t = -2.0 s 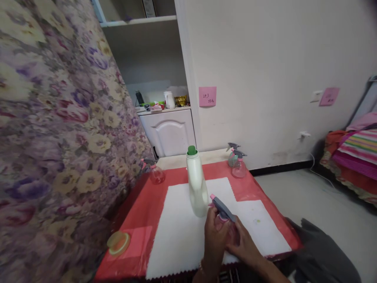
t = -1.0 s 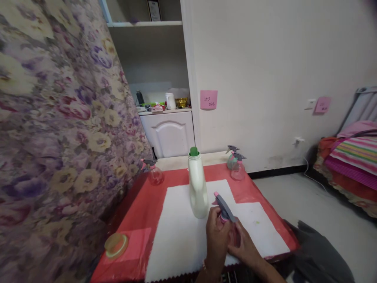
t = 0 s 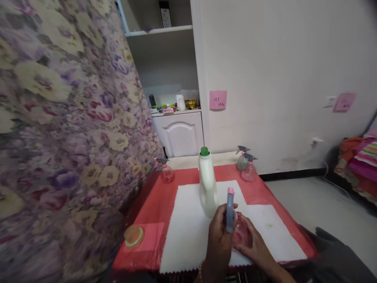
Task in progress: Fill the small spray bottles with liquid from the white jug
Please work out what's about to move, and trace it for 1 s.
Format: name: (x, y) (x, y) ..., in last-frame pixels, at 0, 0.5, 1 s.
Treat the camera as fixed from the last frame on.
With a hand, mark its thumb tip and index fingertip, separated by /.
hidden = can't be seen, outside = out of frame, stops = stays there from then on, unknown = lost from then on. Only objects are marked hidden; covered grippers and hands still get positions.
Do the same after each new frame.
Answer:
grey and pink trigger spray head: (230, 210) (197, 219) (191, 223)
left hand: (236, 217)/(236, 207) (203, 223)/(202, 209) (181, 231)/(190, 220)

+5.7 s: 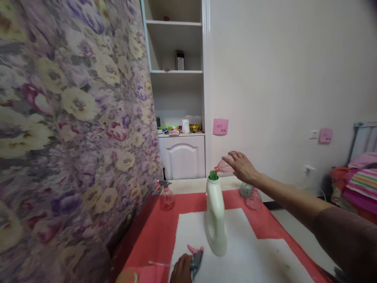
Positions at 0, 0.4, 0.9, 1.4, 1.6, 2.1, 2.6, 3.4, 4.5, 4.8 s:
clear pink spray bottle: (226, 166) (226, 166) (225, 165) (224, 164) (223, 163) (218, 164) (216, 165) (219, 165) (256, 270) (256, 273)
grey and pink trigger spray head: hidden hidden hidden (197, 260) (197, 260) (197, 261) (197, 261) (197, 260) (197, 255) (207, 242)
right hand: (235, 168)/(223, 158) (235, 167)/(222, 158) (234, 166)/(222, 158) (234, 163)/(219, 158) (232, 162)/(217, 158) (220, 162)/(211, 161) (218, 163)/(209, 163) (224, 164)/(213, 162) outside/(254, 249) outside/(255, 250)

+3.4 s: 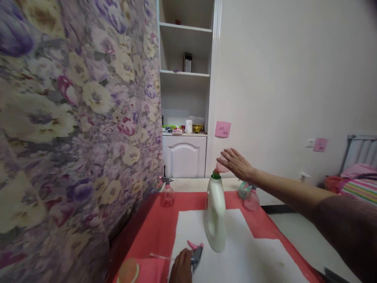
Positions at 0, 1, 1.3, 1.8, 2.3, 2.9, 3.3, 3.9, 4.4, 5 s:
clear pink spray bottle: (223, 164) (254, 265) (254, 268) (256, 266) (255, 265) (260, 265) (259, 265) (264, 258) (266, 261) (269, 260)
grey and pink trigger spray head: (196, 255) (197, 250) (210, 235) (237, 224) (243, 227) (257, 236) (254, 234) (256, 235) (255, 234) (257, 230)
left hand: (182, 268)/(192, 253) (189, 258)/(191, 249) (213, 243)/(205, 233) (248, 226)/(237, 224) (253, 228)/(243, 225) (263, 242)/(255, 238) (264, 245)/(256, 241) (260, 249)/(255, 241) (253, 242)/(249, 236) (260, 235)/(259, 236)
right hand: (228, 164)/(217, 162) outside/(253, 246) outside/(253, 246) outside/(254, 245) outside/(254, 244) outside/(254, 242) (260, 282)/(256, 243) (261, 241)/(258, 244) (261, 241)/(255, 242) (262, 242)/(254, 240)

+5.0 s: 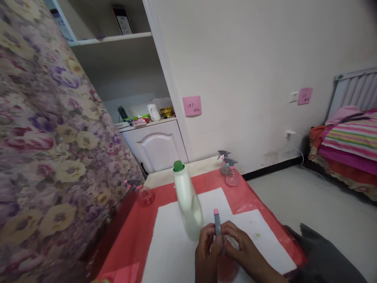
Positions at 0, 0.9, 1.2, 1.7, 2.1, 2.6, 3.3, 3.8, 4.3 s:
right hand: (219, 244)/(214, 241) (219, 241)/(217, 241) (219, 240)/(222, 239) (219, 243)/(220, 238) (219, 246)/(219, 238) (221, 248)/(217, 241) (221, 248)/(217, 242) (221, 243)/(223, 240) (221, 244)/(216, 236)

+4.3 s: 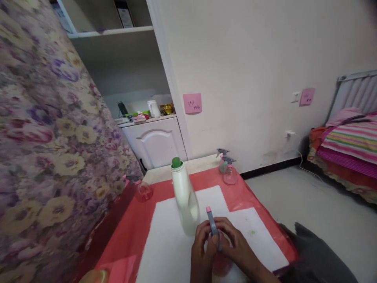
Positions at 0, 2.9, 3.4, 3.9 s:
clear pink spray bottle: (221, 260) (136, 209) (135, 207) (137, 205)
grey and pink trigger spray head: (213, 225) (125, 195) (125, 193) (125, 191)
left hand: (215, 235)/(218, 228) (142, 209)/(128, 206) (142, 209)/(127, 207) unknown

